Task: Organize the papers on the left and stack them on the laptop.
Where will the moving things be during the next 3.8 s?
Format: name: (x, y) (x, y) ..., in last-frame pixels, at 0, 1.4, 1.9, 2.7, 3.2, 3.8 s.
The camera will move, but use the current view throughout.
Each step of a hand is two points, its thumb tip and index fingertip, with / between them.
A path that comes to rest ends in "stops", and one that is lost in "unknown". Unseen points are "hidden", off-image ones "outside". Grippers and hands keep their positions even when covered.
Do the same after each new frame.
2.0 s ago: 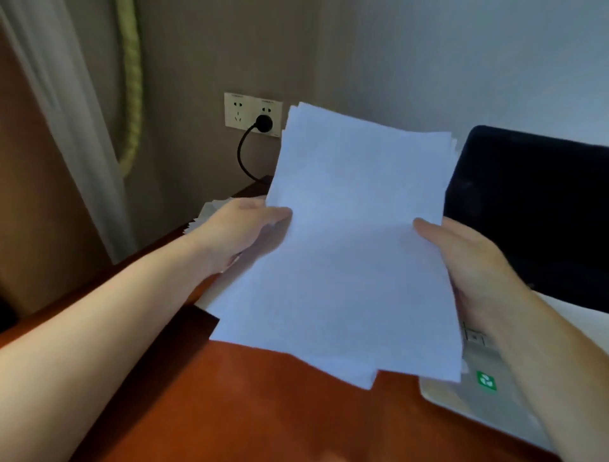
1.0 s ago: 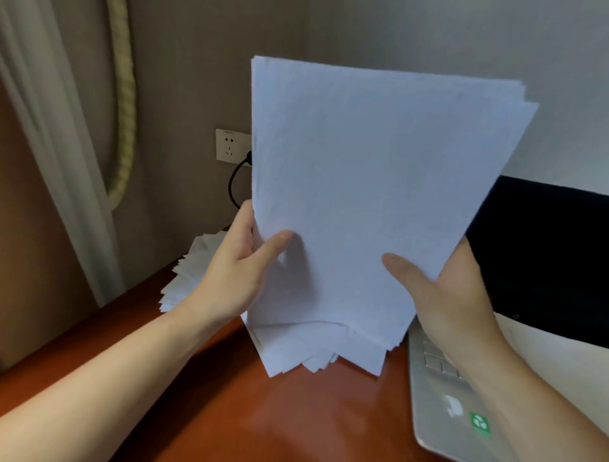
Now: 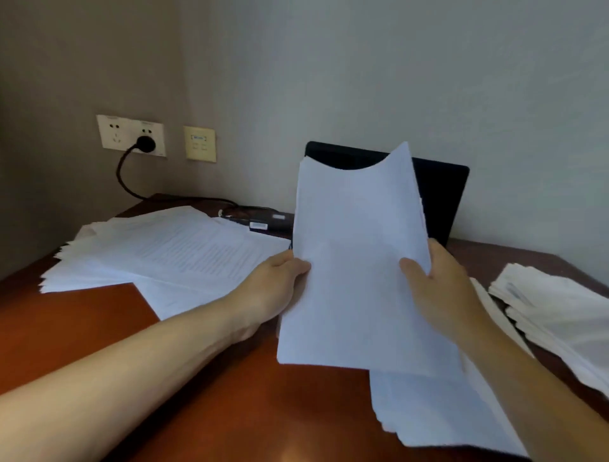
bunch of sheets with printed text: (186, 252) (168, 246) (163, 237) (163, 237) (171, 237) (169, 233)
left hand: (305, 263)/(322, 271) (211, 291)/(205, 281) (189, 248)/(175, 259) (204, 279)/(208, 267) (203, 285)/(212, 265) (198, 281)/(211, 267)
right hand: (408, 257)/(402, 254) (238, 294)/(242, 291) (216, 275)/(235, 269) (239, 271)/(247, 269) (237, 281)/(232, 281) (229, 270)/(228, 273)

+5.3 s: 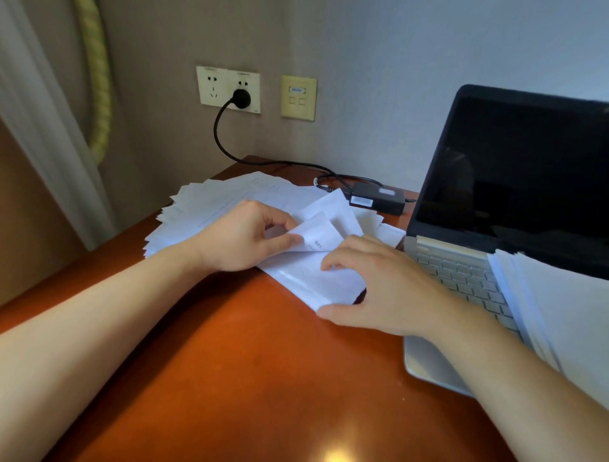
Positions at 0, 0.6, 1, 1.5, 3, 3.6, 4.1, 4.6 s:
bunch of sheets with printed text: (281, 210) (287, 209) (291, 209) (294, 211) (332, 217) (373, 109) (348, 167) (350, 163)
left hand: (299, 237)/(303, 244) (305, 231)/(310, 242) (300, 226)/(286, 234) (303, 231)/(293, 239) (268, 172)/(279, 176) (246, 118)/(246, 151) (265, 147)/(268, 127) (268, 158)/(280, 137)
right hand: (319, 309)/(317, 268) (352, 244)/(382, 259) (358, 282)/(359, 273) (339, 246)/(334, 247) (372, 211)/(369, 199) (396, 161)/(411, 123) (395, 171)/(414, 131) (375, 195)/(375, 166)

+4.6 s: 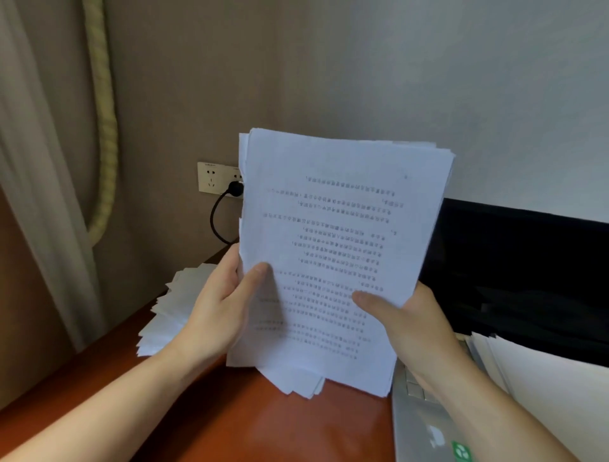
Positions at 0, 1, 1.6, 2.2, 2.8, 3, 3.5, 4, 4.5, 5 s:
bunch of sheets with printed text: (333, 257) (530, 404) outside (531, 386) stops
bunch of sheets with a narrow printed table: hidden (265, 317) (265, 317) (265, 317) (271, 310) (274, 313) (277, 309) (287, 311) (286, 310) (291, 308)
left hand: (262, 263)/(273, 244) (456, 372)/(458, 408) (541, 423)/(507, 441) (261, 331)/(258, 309) (285, 325)/(284, 332) (286, 324)/(276, 331) (295, 338)/(299, 338) (285, 317)/(269, 315) (287, 329)/(288, 332) (285, 325)/(280, 323)
right hand: (356, 295)/(354, 271) outside outside (333, 395)/(313, 373) (332, 340)/(346, 351) (337, 334)/(350, 316) (333, 334)/(332, 337) (332, 336)/(343, 329) (332, 335)/(342, 328) (337, 333)/(334, 333)

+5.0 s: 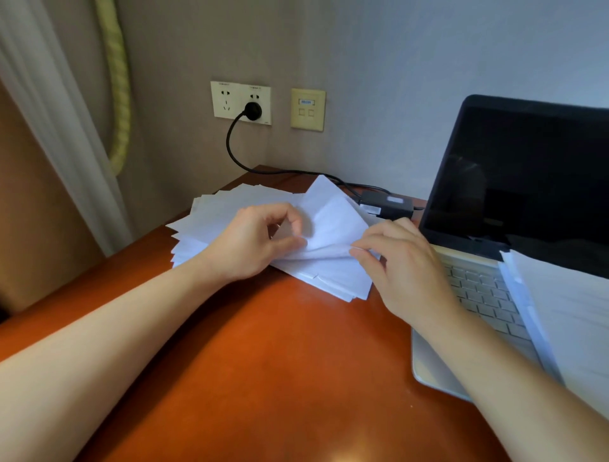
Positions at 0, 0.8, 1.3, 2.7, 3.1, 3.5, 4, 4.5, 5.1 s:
bunch of sheets with a narrow printed table: (309, 221) (311, 224) (336, 162) (354, 175) (350, 161) (344, 174) (537, 308) outside (561, 315)
left hand: (302, 240)/(297, 237) (307, 249)/(311, 191) (282, 201)/(284, 212) (271, 167)/(263, 130) (287, 181)/(286, 165) (278, 185)/(293, 183) (431, 231)/(447, 237) outside/(584, 380) (404, 280)/(367, 275)
right hand: (357, 249)/(354, 250) (359, 247)/(382, 263) (372, 220)/(434, 168) (396, 183)/(424, 151) (372, 200)/(402, 170) (374, 196)/(389, 176) outside outside (590, 355)/(563, 341)

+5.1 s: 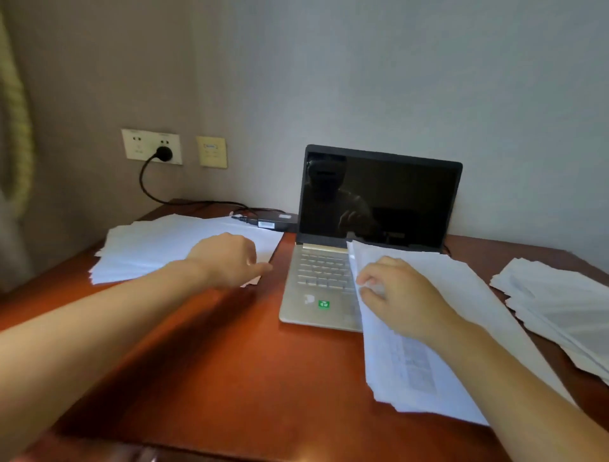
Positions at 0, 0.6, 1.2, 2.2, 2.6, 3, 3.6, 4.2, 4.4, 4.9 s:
bunch of sheets with a photo table: (186, 243) (202, 242) (206, 245) (208, 241) (209, 242) (208, 242) (208, 242) (200, 243) (199, 243) (204, 241)
left hand: (274, 263)/(253, 266) (211, 254)/(212, 265) (205, 245)/(189, 262) (197, 232)/(187, 229) (206, 252)/(212, 252) (204, 243)/(200, 247) (205, 251)/(195, 244) (209, 276)/(218, 257) (209, 271)/(216, 258) (204, 249)/(202, 250)
right hand: (363, 282)/(355, 280) (244, 257)/(236, 251) (247, 260)/(251, 247) (248, 260)/(249, 249) (248, 260)/(244, 246) (246, 251)/(246, 251) (234, 257)/(245, 245) (226, 273)/(226, 261) (223, 275)/(221, 261) (239, 258)/(238, 241)

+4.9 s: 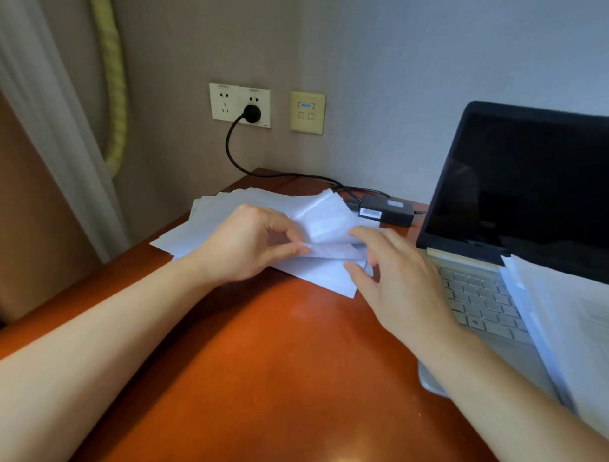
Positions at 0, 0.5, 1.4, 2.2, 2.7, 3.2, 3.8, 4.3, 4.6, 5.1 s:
bunch of sheets with a photo table: (295, 227) (297, 231) (305, 209) (331, 229) (341, 184) (359, 176) (366, 183) (363, 168) (359, 167) (346, 198)
left hand: (307, 248)/(302, 248) (298, 261)/(315, 250) (308, 230)/(323, 176) (295, 235)/(288, 219) (277, 203)/(271, 164) (291, 202)/(282, 144) (274, 170)/(273, 138) (274, 175)/(276, 152) (281, 175)/(281, 156) (284, 186)/(301, 189)
right hand: (352, 266)/(353, 242) (347, 261)/(353, 265) (369, 252)/(376, 258) (380, 245)/(379, 227) (384, 223)/(393, 194) (392, 208)/(416, 163) (395, 192)/(440, 144) (393, 191)/(436, 146) (393, 197)/(435, 156) (380, 211)/(389, 174)

